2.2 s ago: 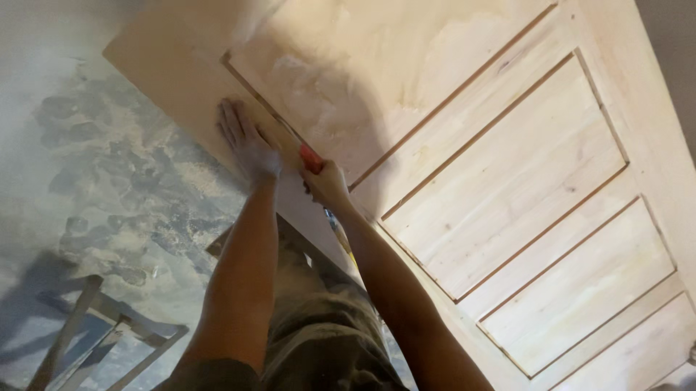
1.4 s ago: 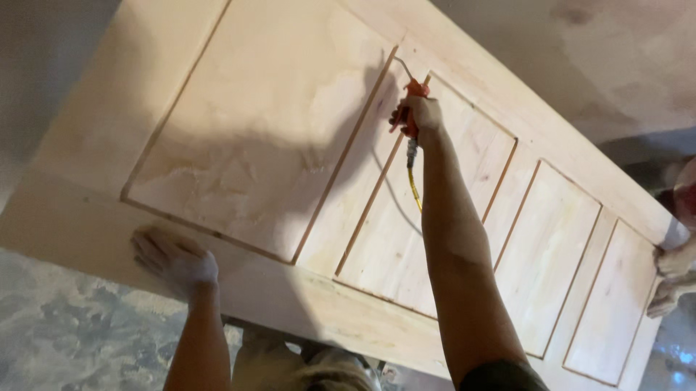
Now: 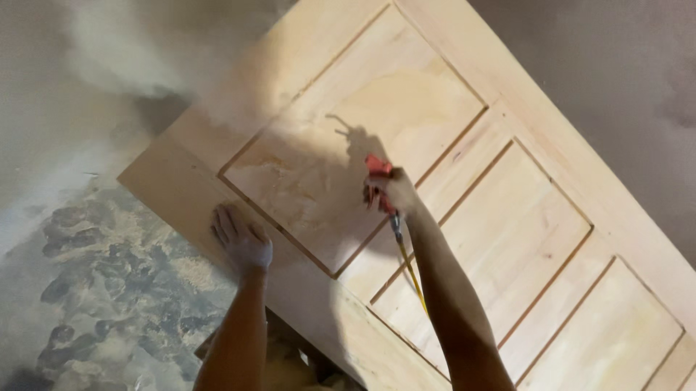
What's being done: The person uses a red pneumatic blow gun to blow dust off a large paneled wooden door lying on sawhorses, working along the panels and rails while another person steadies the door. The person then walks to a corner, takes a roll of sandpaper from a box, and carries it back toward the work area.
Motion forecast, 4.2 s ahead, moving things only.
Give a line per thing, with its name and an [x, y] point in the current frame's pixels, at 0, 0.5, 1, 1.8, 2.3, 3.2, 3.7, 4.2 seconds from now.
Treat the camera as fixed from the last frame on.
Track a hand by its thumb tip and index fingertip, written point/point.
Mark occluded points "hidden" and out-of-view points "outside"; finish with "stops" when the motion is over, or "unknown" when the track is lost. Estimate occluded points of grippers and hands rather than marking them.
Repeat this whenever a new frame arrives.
red pneumatic blow gun: [378, 177] [478, 214] [389, 252] [398, 297] [343, 317] [411, 364] [371, 299] [454, 201]
yellow coiled air hose: [413, 277] [462, 310] [406, 376] outside outside outside outside outside
left hand: [251, 219]/[226, 201] [255, 220]/[230, 202] [256, 217]/[229, 199] [304, 256]/[286, 229] [305, 273]/[287, 242] [353, 320]/[347, 286] [351, 371]/outside [356, 233]/[347, 211]
right hand: [378, 175]/[376, 169] [470, 206]/[465, 209] [382, 251]/[376, 254] [393, 293]/[388, 289] [332, 319]/[333, 319] [401, 362]/[396, 366] [354, 326]/[355, 304] [429, 212]/[420, 197]

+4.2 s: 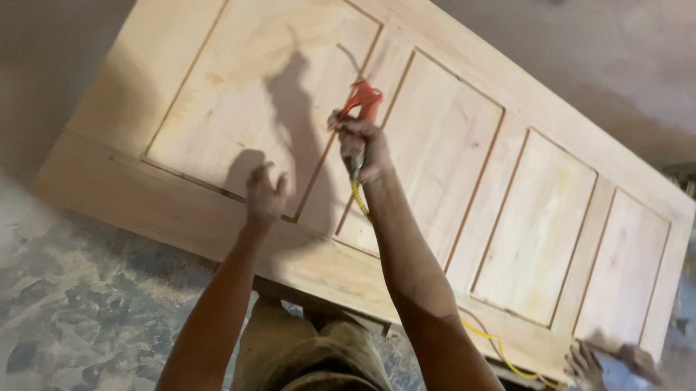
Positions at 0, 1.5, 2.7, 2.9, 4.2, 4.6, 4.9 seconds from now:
red pneumatic blow gun: [362, 106] [254, 181] outside outside outside outside outside
yellow coiled air hose: [495, 348] [334, 252] [374, 77] [364, 77] [365, 77] [359, 70] [359, 75]
left hand: [291, 173]/[277, 156] [266, 156]/[240, 135] [272, 171]/[247, 151] stops
right hand: [343, 124]/[333, 114] [263, 205]/[266, 207] [344, 20]/[341, 21] [327, 23]/[324, 23] [318, 15]/[314, 18] [318, 21]/[315, 21] [312, 29]/[310, 27]

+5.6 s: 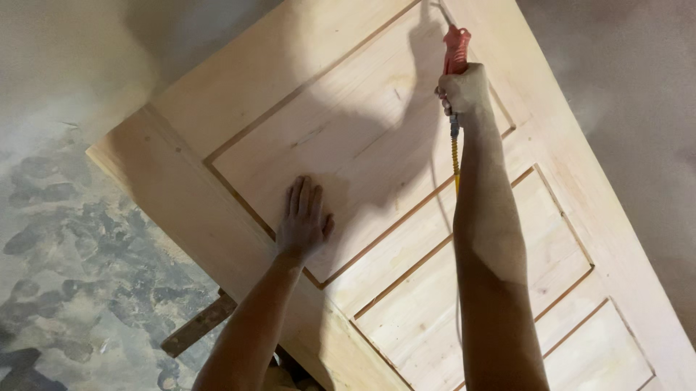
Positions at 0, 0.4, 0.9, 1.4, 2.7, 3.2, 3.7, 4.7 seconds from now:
red pneumatic blow gun: [456, 53] [384, 92] [324, 142] [338, 217] [482, 215] [509, 134] [479, 79] [336, 163]
yellow coiled air hose: [456, 168] [419, 205] [395, 296] [387, 372] [462, 324] [489, 220] [463, 170] [403, 327]
right hand: [442, 88]/[439, 90] [380, 122]/[380, 123] [328, 171]/[329, 171] [340, 252]/[333, 233] [465, 230]/[465, 231] [491, 155]/[490, 157] [460, 101]/[459, 105] [337, 198]/[338, 186]

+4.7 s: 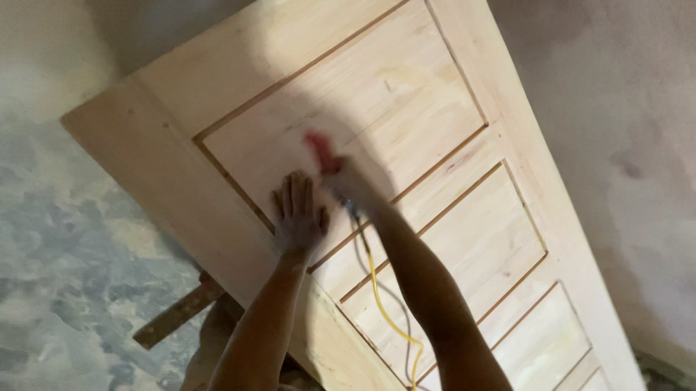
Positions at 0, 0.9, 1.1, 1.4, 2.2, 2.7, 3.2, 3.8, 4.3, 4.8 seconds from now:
red pneumatic blow gun: [323, 153] [356, 255] [340, 316] [306, 343] outside outside outside [332, 362] [443, 246] [461, 159]
yellow coiled air hose: [386, 313] outside outside outside outside outside outside outside outside [481, 383]
left hand: [327, 206]/[306, 175] [331, 221]/[318, 186] [309, 269]/[300, 232] [289, 250]/[269, 215] [334, 336]/[347, 297] [326, 328]/[344, 294] [329, 331]/[352, 298] [346, 254]/[359, 222] [350, 206]/[351, 170] [334, 211]/[337, 178]
right hand: [323, 187]/[324, 176] [345, 284]/[339, 265] [332, 345]/[334, 341] [309, 368]/[309, 351] outside outside outside [330, 367]/[333, 379] [432, 248]/[432, 259] [455, 160]/[450, 172]

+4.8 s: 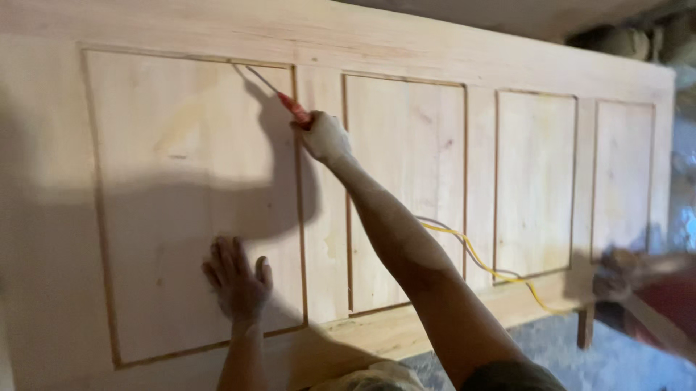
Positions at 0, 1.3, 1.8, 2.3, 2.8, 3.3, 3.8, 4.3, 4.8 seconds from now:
red pneumatic blow gun: [296, 110] [426, 374] [429, 372] outside outside outside outside outside outside
yellow coiled air hose: [478, 261] [545, 383] [560, 349] [532, 386] outside outside outside outside outside
left hand: [264, 256]/[235, 237] [308, 222]/[284, 195] [220, 202]/[157, 164] [345, 252]/[316, 213] outside outside/[502, 375] [582, 388]/[568, 370] [606, 370]/[591, 357] [614, 377]/[608, 365]
right hand: [290, 120]/[303, 126] [425, 383]/[433, 373] [420, 360]/[426, 350] outside/[444, 390] outside outside outside outside outside

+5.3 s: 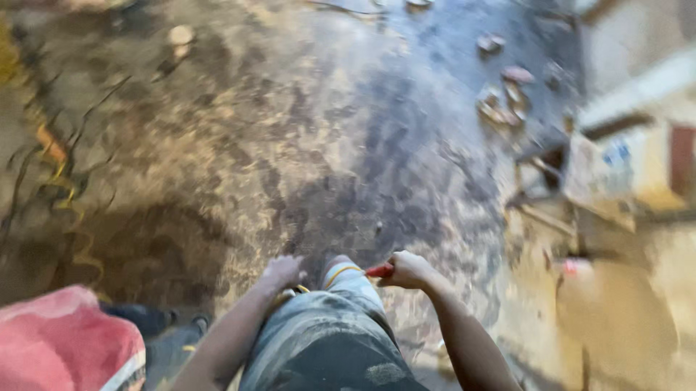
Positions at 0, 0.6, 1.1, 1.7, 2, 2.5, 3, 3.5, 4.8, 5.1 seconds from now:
red pneumatic blow gun: [382, 270] [356, 138] [299, 62] outside [213, 14] [212, 9] [200, 14] [196, 25] [155, 15] [118, 9]
yellow coiled air hose: [339, 272] [219, 253] [211, 208] [55, 161] [175, 139] [175, 126] [148, 118] [115, 97] [67, 44] [73, 47]
left hand: [304, 276]/[298, 263] [249, 201]/[240, 211] [235, 160]/[227, 172] [205, 116]/[206, 129] [213, 113]/[208, 126] [207, 86]/[203, 101] [208, 95]/[202, 112] [210, 97]/[204, 113] [212, 97]/[209, 117] [220, 98]/[216, 119]
right hand: [378, 281]/[374, 272] [356, 150]/[352, 147] [307, 64]/[298, 67] outside [199, 10]/[203, 16] [199, 10]/[202, 14] [185, 15]/[189, 21] [184, 27]/[186, 31] outside/[131, 9] outside/[115, 12]

